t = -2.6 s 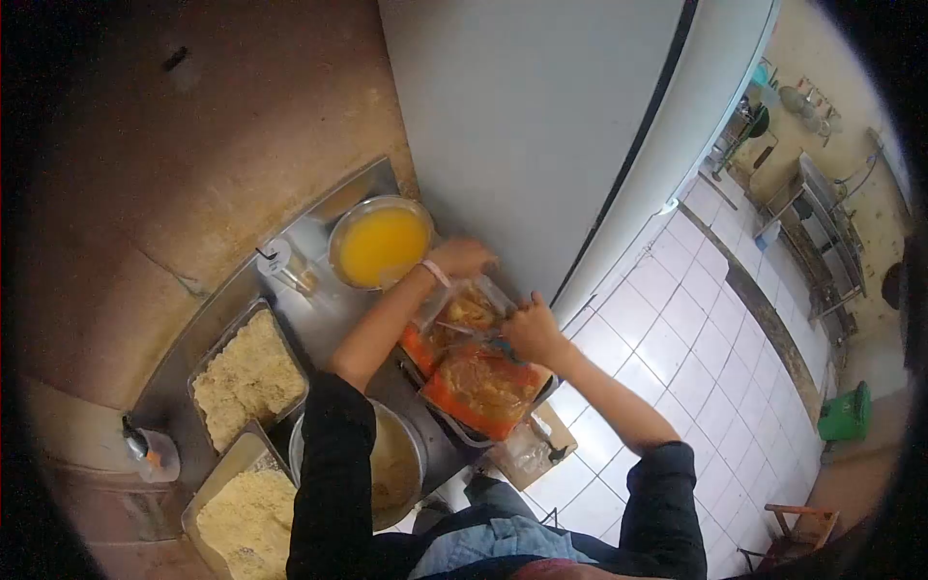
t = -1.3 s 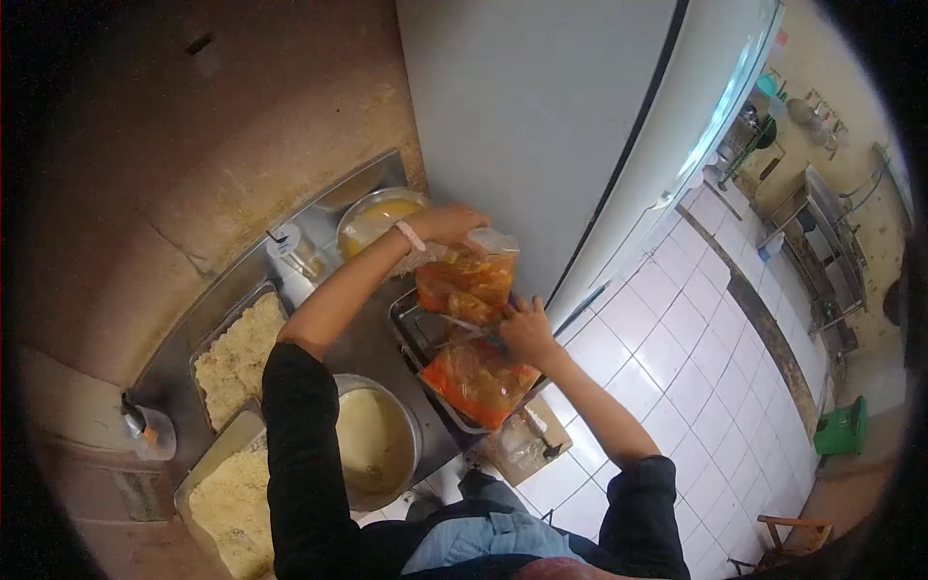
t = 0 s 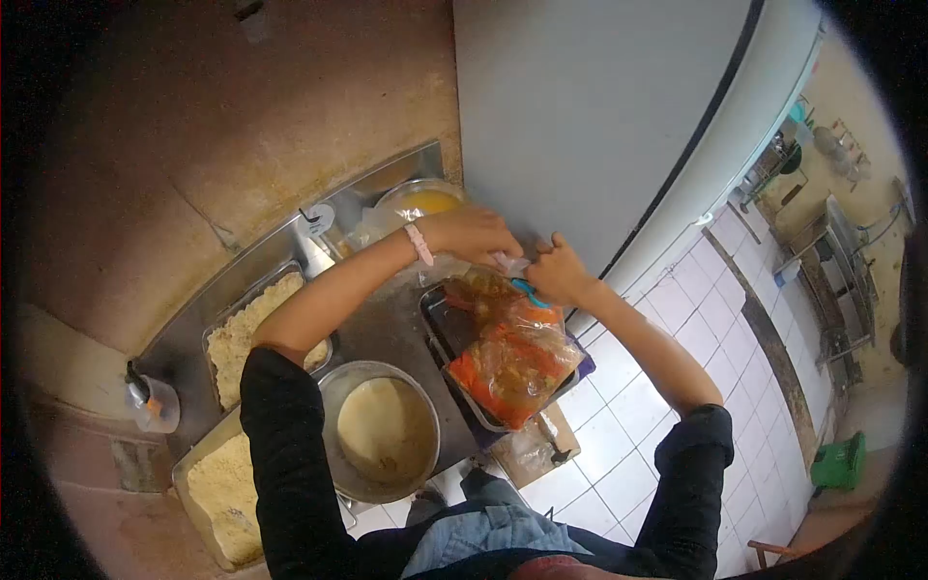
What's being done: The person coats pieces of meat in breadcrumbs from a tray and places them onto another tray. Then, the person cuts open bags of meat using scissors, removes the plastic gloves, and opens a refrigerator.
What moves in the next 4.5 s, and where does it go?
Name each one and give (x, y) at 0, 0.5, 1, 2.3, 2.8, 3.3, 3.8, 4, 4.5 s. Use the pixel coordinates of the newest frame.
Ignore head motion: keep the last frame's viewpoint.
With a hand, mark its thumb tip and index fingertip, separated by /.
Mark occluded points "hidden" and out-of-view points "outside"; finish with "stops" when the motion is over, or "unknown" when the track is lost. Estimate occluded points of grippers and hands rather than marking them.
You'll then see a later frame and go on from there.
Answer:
blue-handled scissors: (519, 286) (479, 277) (464, 309) (639, 501) (582, 521) (579, 517) (500, 364) (390, 306) (205, 414)
clear plastic bag top: (435, 254) (412, 273) (400, 293) (546, 455) (528, 451) (522, 444) hidden hidden hidden
left hand: (499, 264)/(502, 255) (498, 253)/(501, 243) (489, 277)/(493, 260) (561, 424)/(550, 411) (534, 441)/(536, 426) (532, 420)/(529, 414) (548, 473)/(551, 462) (540, 483)/(547, 465) (196, 571)/(191, 546)
right hand: (534, 290)/(543, 286) (485, 261)/(475, 238) (472, 254)/(450, 238) (617, 510)/(631, 508) (564, 524)/(572, 527) (559, 523)/(571, 523) (509, 397)/(512, 373) (396, 327)/(392, 307) (205, 430)/(197, 420)

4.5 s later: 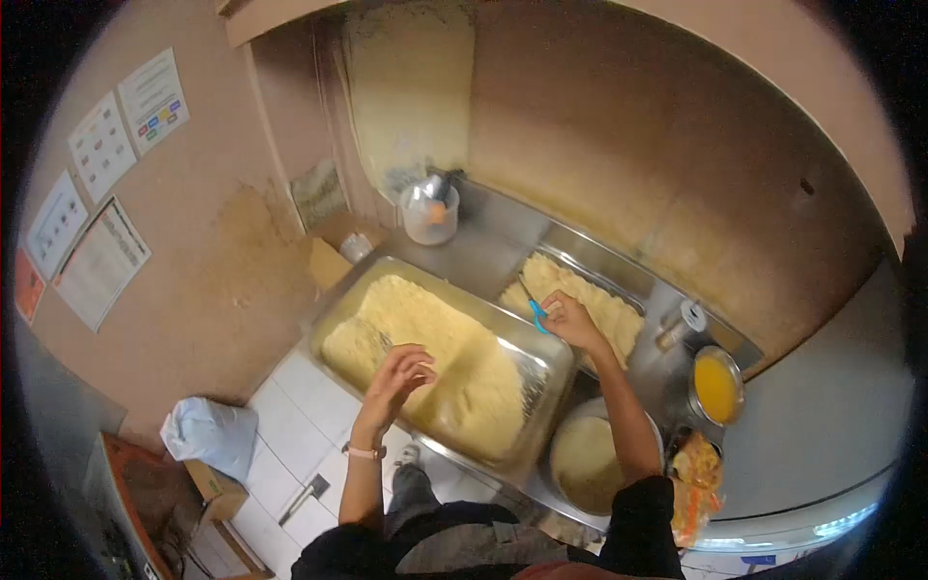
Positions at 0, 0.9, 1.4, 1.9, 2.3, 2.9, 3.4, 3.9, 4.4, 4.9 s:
blue-handled scissors: (534, 306) (429, 193) (431, 194) (433, 194) (433, 194) (433, 194) (433, 194) (433, 194) hidden hidden
clear disposable plastic glove: (428, 203) (428, 203) (418, 196) (432, 239) (404, 264) (489, 441) (526, 560) (476, 519) outside outside
crumb-covered plastic glove: hidden (459, 404) (459, 404) (459, 404) (484, 413) (565, 560) (558, 557) (558, 557) hidden hidden
left hand: (404, 371)/(421, 349) (364, 239)/(369, 228) (372, 228)/(370, 211) (388, 220)/(390, 221) (382, 272)/(385, 273) (496, 486)/(488, 475) (546, 576)/(546, 573) (436, 516)/(442, 517) outside outside
right hand: (541, 321)/(543, 308) (411, 193)/(430, 189) (425, 172)/(425, 174) (446, 361)/(474, 349) (484, 424)/(494, 417) (564, 577)/(579, 573) outside (416, 562)/(414, 552) outside outside

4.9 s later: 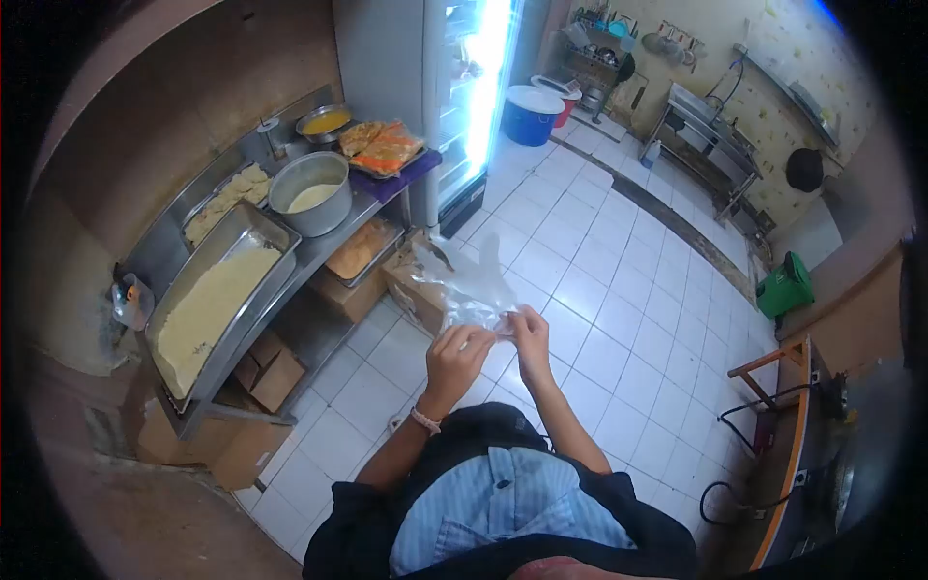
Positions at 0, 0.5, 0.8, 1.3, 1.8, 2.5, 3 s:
clear disposable plastic glove: (467, 287) (539, 356) (544, 398) (592, 409) (644, 443) (635, 312) (670, 198)
left hand: (493, 355)/(490, 341) (544, 384)/(542, 378) (554, 410)/(546, 405) (615, 427)/(607, 419) (652, 404)/(645, 401) (679, 355)/(683, 348) (678, 228)/(677, 223)
right hand: (512, 312)/(503, 318) (566, 375)/(557, 370) (555, 403)/(554, 404) (604, 421)/(602, 422) (657, 432)/(659, 423) (596, 330)/(615, 285) (688, 197)/(673, 189)

